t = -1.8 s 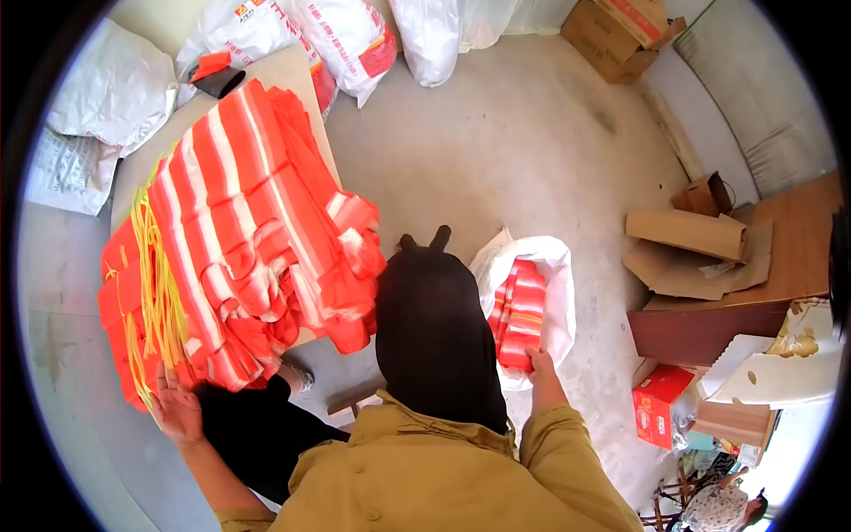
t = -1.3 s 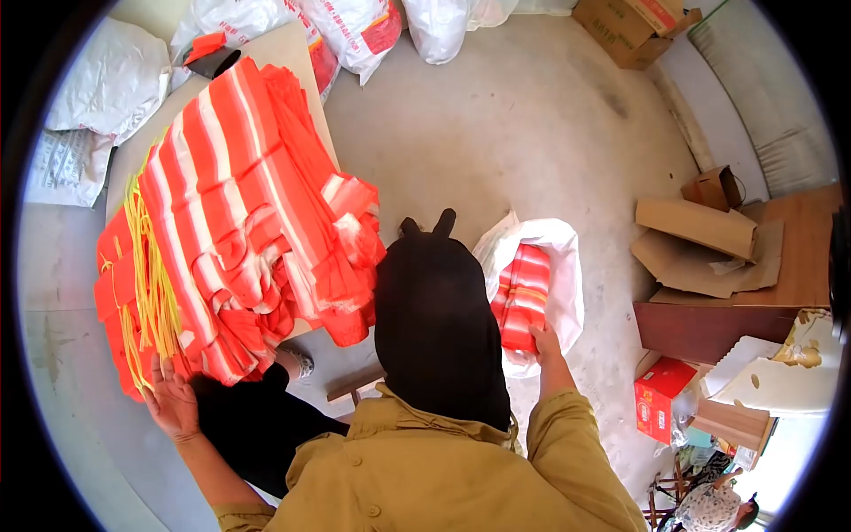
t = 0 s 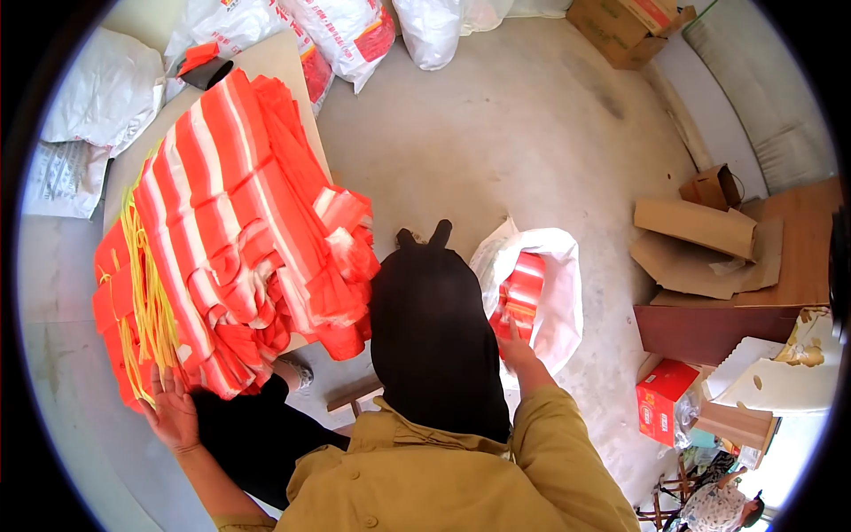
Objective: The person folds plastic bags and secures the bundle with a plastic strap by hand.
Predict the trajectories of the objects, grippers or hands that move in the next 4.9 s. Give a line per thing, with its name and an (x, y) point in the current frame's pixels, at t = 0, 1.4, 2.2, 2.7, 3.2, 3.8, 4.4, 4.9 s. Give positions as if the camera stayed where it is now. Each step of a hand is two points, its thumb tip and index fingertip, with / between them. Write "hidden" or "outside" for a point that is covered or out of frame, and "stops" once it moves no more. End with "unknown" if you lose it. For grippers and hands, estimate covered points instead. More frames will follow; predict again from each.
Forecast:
batch of red-and-white striped plastic bags: (223, 199) (223, 199) (222, 206) (220, 205) (225, 213) (221, 214) (216, 230) (225, 218)
left hand: (141, 397)/(152, 362) (135, 411)/(147, 371) (155, 288)/(186, 268) (150, 287)/(183, 257) (141, 296)/(150, 279) (170, 303)/(151, 281) (155, 346)/(142, 317) (180, 284)/(169, 258)
right hand: (504, 358)/(491, 323) (236, 301)/(217, 288) (218, 254)/(215, 251) (215, 273)/(182, 252) (193, 238)/(188, 231) (194, 245)/(185, 238) (210, 307)/(197, 307) (220, 323)/(209, 319)

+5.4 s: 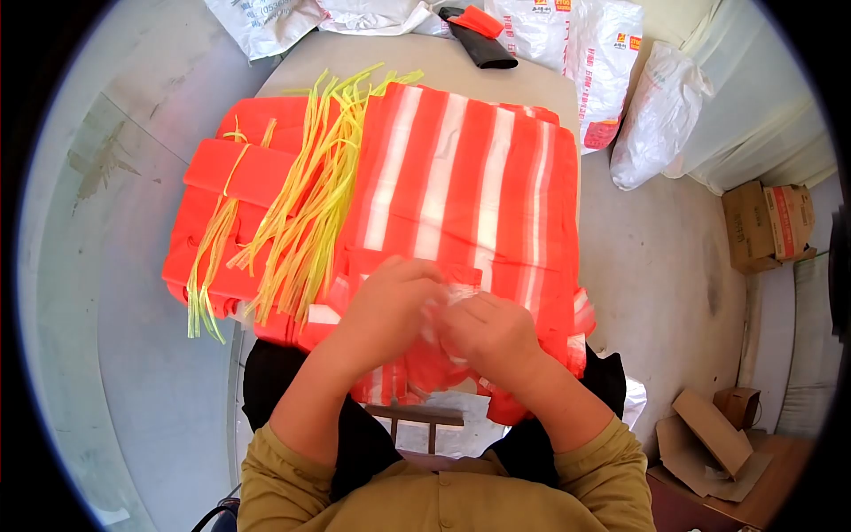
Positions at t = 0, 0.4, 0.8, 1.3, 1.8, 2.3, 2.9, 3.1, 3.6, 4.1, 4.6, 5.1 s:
batch of red-and-white striped plastic bags: (460, 215) (462, 222) (475, 227) (483, 231) (486, 238) (476, 235) (467, 224) (467, 218) (462, 216) stops
left hand: (414, 306)/(440, 294) (433, 306)/(440, 289) (434, 293)/(441, 282) (441, 289)/(446, 281) (434, 300)/(436, 291) (434, 310)/(440, 296) (426, 325)/(440, 312) (424, 329)/(441, 314) (422, 328)/(442, 313) (424, 334)/(446, 319) (434, 328)/(450, 317) (444, 296)/(443, 282)
right hand: (453, 329)/(445, 316) (523, 272)/(520, 257) (564, 290)/(568, 259) (562, 308)/(557, 268) (580, 378)/(529, 357) (535, 368)/(504, 350) (505, 326)/(493, 297) (500, 315)/(495, 282) (462, 301)/(463, 267) (465, 282)/(464, 261) (459, 286)/(455, 275) (467, 318)/(472, 306)

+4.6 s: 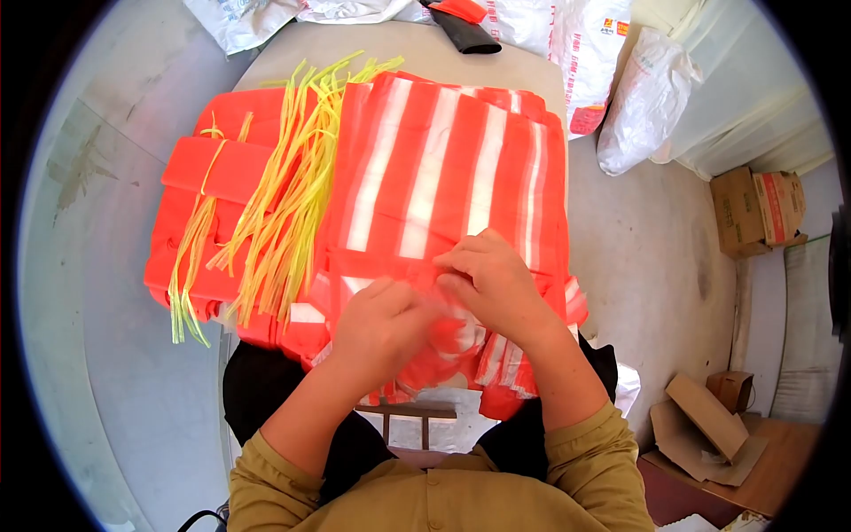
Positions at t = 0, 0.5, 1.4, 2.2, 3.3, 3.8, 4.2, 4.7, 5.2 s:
batch of red-and-white striped plastic bags: (448, 202) (447, 198) (449, 196) (445, 240) stops
left hand: (421, 324)/(437, 312) (430, 289)/(428, 275) (412, 295)/(429, 264) (412, 343)/(427, 330) (386, 290)/(375, 291) (374, 291)/(363, 290) (372, 279)/(367, 277) (370, 276)/(362, 278) (366, 273)/(354, 271)
right hand: (445, 278)/(441, 267) (455, 313)/(460, 300) (467, 306)/(452, 275) (481, 299)/(466, 289) (527, 286)/(514, 268) (543, 278)/(545, 279) (539, 262)/(540, 262) (538, 256)/(540, 253) (539, 264)/(544, 258)

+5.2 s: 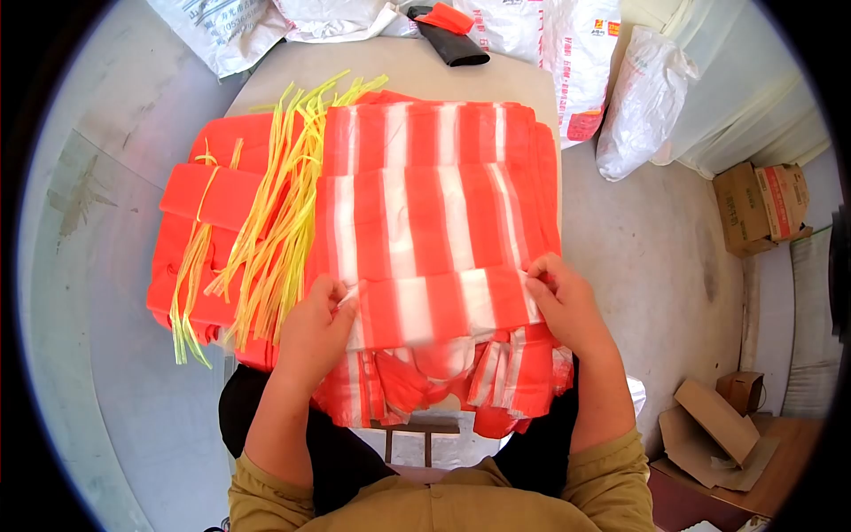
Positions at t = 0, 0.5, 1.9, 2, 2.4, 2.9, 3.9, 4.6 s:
batch of red-and-white striped plastic bags: (432, 261) (430, 263) (428, 282) (429, 292) (430, 283) (428, 282) (424, 276) (421, 278)
left hand: (351, 301)/(340, 298) (343, 319)/(326, 303) (327, 339)/(327, 323) (325, 327)/(325, 321) (323, 288)/(323, 285) (334, 301)/(313, 262) (365, 336)/(375, 282) (333, 287)/(315, 248)
right hand: (527, 286)/(532, 279) (533, 326)/(529, 302) (553, 308)/(551, 300) (550, 290)/(549, 286) (527, 259)/(538, 226) (527, 260)/(534, 238) (491, 311)/(473, 268) (514, 268)/(515, 238)

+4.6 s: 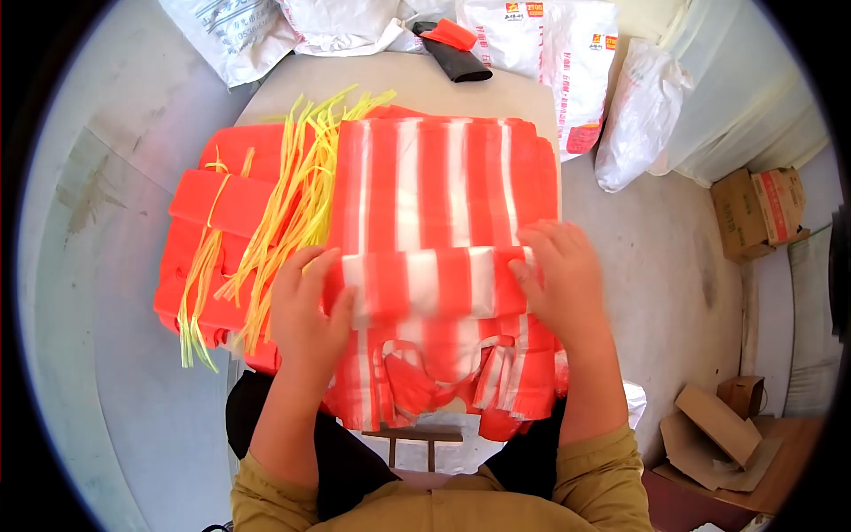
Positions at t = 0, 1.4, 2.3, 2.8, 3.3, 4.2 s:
batch of red-and-white striped plastic bags: (432, 282) (487, 228) (437, 290) (448, 294) stops
left hand: (348, 290)/(332, 253) (404, 316)/(406, 277) (428, 342)/(415, 279) (431, 346)/(431, 297) (429, 354)/(436, 309) (430, 354)/(424, 298)
right hand: (518, 273)/(520, 245) (592, 254)/(619, 207) (451, 291)/(450, 249) (460, 287)/(438, 266) (444, 288)/(427, 280) (450, 278)/(437, 260)

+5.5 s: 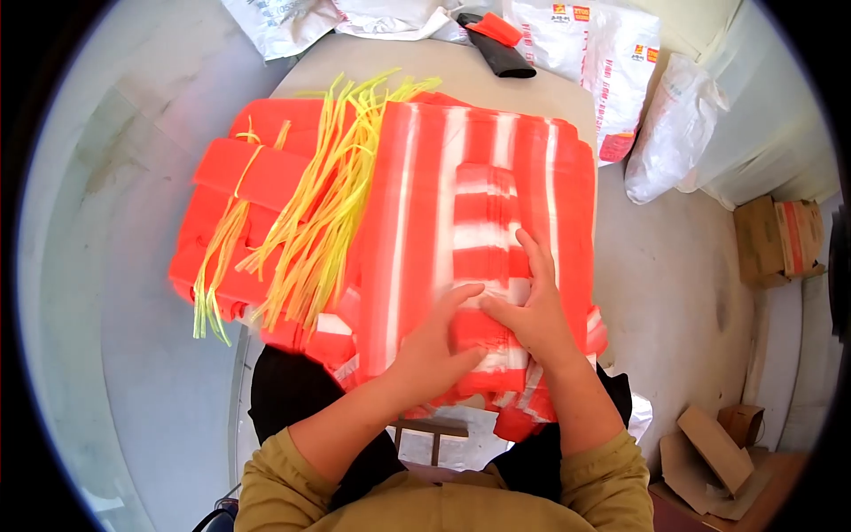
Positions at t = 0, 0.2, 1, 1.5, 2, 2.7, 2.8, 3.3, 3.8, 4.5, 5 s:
batch of red-and-white striped plastic bags: (487, 277) (486, 274) (506, 279) (494, 288) (470, 292) (454, 282) (454, 282) (454, 282) (461, 289) stops
yellow plastic strap: hidden hidden hidden (427, 263) (437, 237) (499, 292) (500, 293) (505, 274) (464, 278) (473, 287) (477, 292)
left hand: (477, 352)/(473, 290) (476, 353)/(462, 290) (321, 259)/(308, 242) (394, 278)/(422, 279) (459, 314)/(467, 304) (405, 280)/(401, 269) (396, 277)/(393, 267) (416, 270)/(427, 251) (447, 301)/(450, 292) (470, 317)/(466, 307) (469, 303)/(471, 289)
right hand: (491, 300)/(525, 231) (487, 299)/(519, 229) (511, 290)/(534, 224) (504, 287)/(503, 248) (503, 285)/(494, 259) (535, 304)/(542, 301) (531, 301)/(542, 305) (545, 255)/(518, 254) (479, 289)/(478, 274) (486, 298)/(477, 265) (486, 295)/(478, 265)

